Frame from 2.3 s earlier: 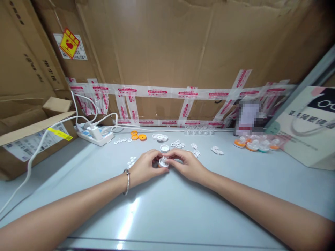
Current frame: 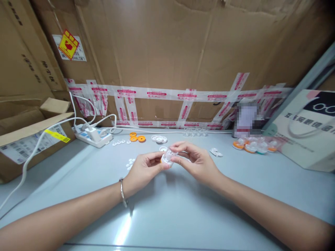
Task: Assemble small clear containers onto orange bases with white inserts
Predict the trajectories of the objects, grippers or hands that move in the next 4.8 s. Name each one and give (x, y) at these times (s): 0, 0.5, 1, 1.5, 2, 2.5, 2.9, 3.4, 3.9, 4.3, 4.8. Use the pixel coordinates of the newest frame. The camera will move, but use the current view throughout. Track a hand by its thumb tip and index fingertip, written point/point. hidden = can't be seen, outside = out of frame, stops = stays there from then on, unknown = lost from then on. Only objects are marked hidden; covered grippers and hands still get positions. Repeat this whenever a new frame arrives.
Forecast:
orange base with white basket insert: (166, 160) (167, 164) (169, 161) (170, 167) (171, 170) (168, 165) (169, 167) (169, 168) (165, 154) (168, 156) (169, 159)
small clear container: (171, 154) (169, 156) (168, 151) (169, 157) (171, 160) (169, 156) (170, 158) (169, 159) (164, 147) (163, 152) (162, 158)
left hand: (171, 165)/(173, 156) (172, 166)/(169, 161) (168, 159)/(172, 157) (172, 167)/(172, 164) (174, 168)/(174, 168) (174, 166)/(175, 163) (172, 167)/(177, 161) (171, 168)/(176, 166) (165, 156)/(167, 148) (166, 160)/(170, 140) (165, 164)/(165, 156)
right hand: (173, 159)/(175, 154) (170, 157)/(173, 153) (167, 174)/(167, 144) (173, 170)/(167, 150) (172, 170)/(166, 152) (170, 163)/(169, 142) (172, 159)/(170, 152) (173, 159)/(167, 153) (175, 150)/(171, 151) (172, 155)/(168, 149) (169, 162)/(163, 156)

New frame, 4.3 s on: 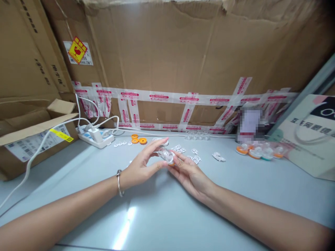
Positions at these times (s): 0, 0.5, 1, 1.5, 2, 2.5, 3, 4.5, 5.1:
orange base with white basket insert: (169, 158) (170, 161) (168, 165) (169, 168) (171, 169) (170, 176) (222, 143) (239, 150) (240, 151)
small clear container: (163, 153) (162, 160) (166, 157) (168, 163) (172, 160) (172, 166) (224, 138) (241, 145) (242, 147)
orange round base: (143, 140) (143, 140) (143, 140) (143, 140) (143, 140) (143, 140) (142, 140) (169, 175) (169, 175)
left hand: (167, 162)/(171, 142) (165, 166)/(166, 158) (163, 158)/(167, 144) (166, 170)/(171, 154) (172, 175)/(175, 152) (174, 187)/(177, 156) (140, 144)/(143, 142) (132, 140)/(132, 144) (167, 170)/(167, 172)
right hand: (173, 157)/(169, 151) (169, 164)/(164, 157) (171, 158)/(161, 164) (171, 156)/(164, 157) (175, 153)/(162, 161) (165, 168)/(165, 166) (220, 141)/(222, 138) (232, 138)/(237, 138) (180, 169)/(178, 160)

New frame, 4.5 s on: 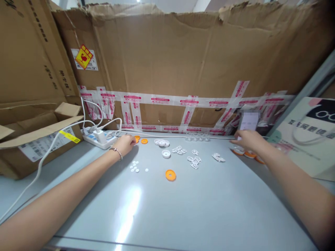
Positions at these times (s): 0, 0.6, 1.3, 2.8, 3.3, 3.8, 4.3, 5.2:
orange round base: (171, 175) (171, 175) (176, 163) (168, 169) stops
small white gear: hidden hidden hidden hidden (123, 159) (167, 165) (168, 166) (169, 168)
left hand: (134, 142)/(135, 146) (168, 169)/(168, 171) (167, 160)/(168, 162) (117, 161)/(119, 163) (119, 162)/(120, 164) (167, 165)/(167, 167) (167, 168)/(168, 170) (164, 170)/(170, 171)
right hand: (231, 140)/(235, 139) (181, 169)/(179, 160) (178, 168)/(170, 154) (173, 169)/(170, 164) (174, 169)/(170, 164) (169, 172)/(167, 167) (169, 173)/(167, 168) (172, 171)/(170, 169)

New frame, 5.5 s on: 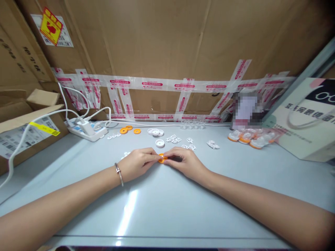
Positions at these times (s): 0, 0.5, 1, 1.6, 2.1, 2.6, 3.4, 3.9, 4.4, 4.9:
small white gear: hidden hidden hidden (130, 152) (159, 157) (160, 158) (159, 160) hidden hidden hidden
small white gear: (139, 160) (139, 160) (139, 160) (139, 160) hidden hidden (147, 157) (157, 157) (160, 159) (161, 160)
left hand: (156, 160)/(164, 162) (156, 163)/(161, 164) (132, 146)/(133, 147) (127, 151)/(130, 153) (158, 157)/(165, 156) (157, 160)/(162, 158) (144, 158)/(147, 159) (157, 159)/(161, 160) (157, 163)/(161, 163) (157, 161)/(161, 162)
right hand: (165, 161)/(161, 159) (165, 163)/(162, 165) (164, 163)/(161, 160) (165, 163)/(160, 156) (164, 163)/(159, 156) (163, 163)/(159, 156) (167, 158)/(165, 152) (169, 153)/(166, 153) (167, 159)/(162, 161) (169, 160)/(163, 162)

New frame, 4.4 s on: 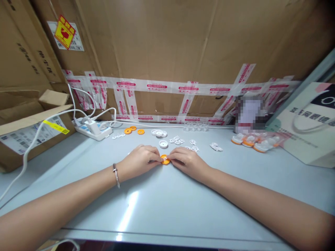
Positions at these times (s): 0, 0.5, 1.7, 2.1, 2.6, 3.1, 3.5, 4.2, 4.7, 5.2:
white round cap insert: (163, 144) (163, 144) (160, 148) (162, 152) (164, 153) (166, 155) (168, 156) (167, 154) (153, 149) hidden
left hand: (161, 163)/(165, 163) (161, 162)/(164, 163) (161, 150)/(155, 149) (162, 153)/(164, 152) (165, 153)/(167, 154) (166, 157)/(167, 154) (168, 162)/(170, 155) (167, 157)/(169, 154) (159, 152)/(158, 148) (167, 164)/(169, 160)
right hand: (171, 160)/(166, 161) (173, 161)/(167, 162) (167, 164)/(166, 156) (167, 164)/(165, 155) (167, 165)/(165, 156) (167, 164)/(166, 157) (166, 165)/(166, 157) (166, 166)/(167, 157) (168, 160)/(168, 157) (167, 160)/(167, 160)

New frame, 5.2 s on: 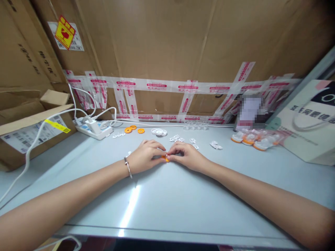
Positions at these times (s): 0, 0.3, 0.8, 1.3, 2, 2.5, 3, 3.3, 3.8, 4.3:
white round cap insert: hidden hidden hidden hidden (160, 150) (162, 152) (166, 155) (167, 156) (166, 156) (165, 150)
left hand: (167, 161)/(169, 158) (168, 161)/(167, 162) (166, 161)/(166, 160) (164, 161)/(164, 150) (160, 154)/(164, 147) (163, 155)/(165, 151) (167, 158)/(169, 155) (167, 160)/(170, 157) (167, 161)/(169, 159) (166, 157)/(168, 150)

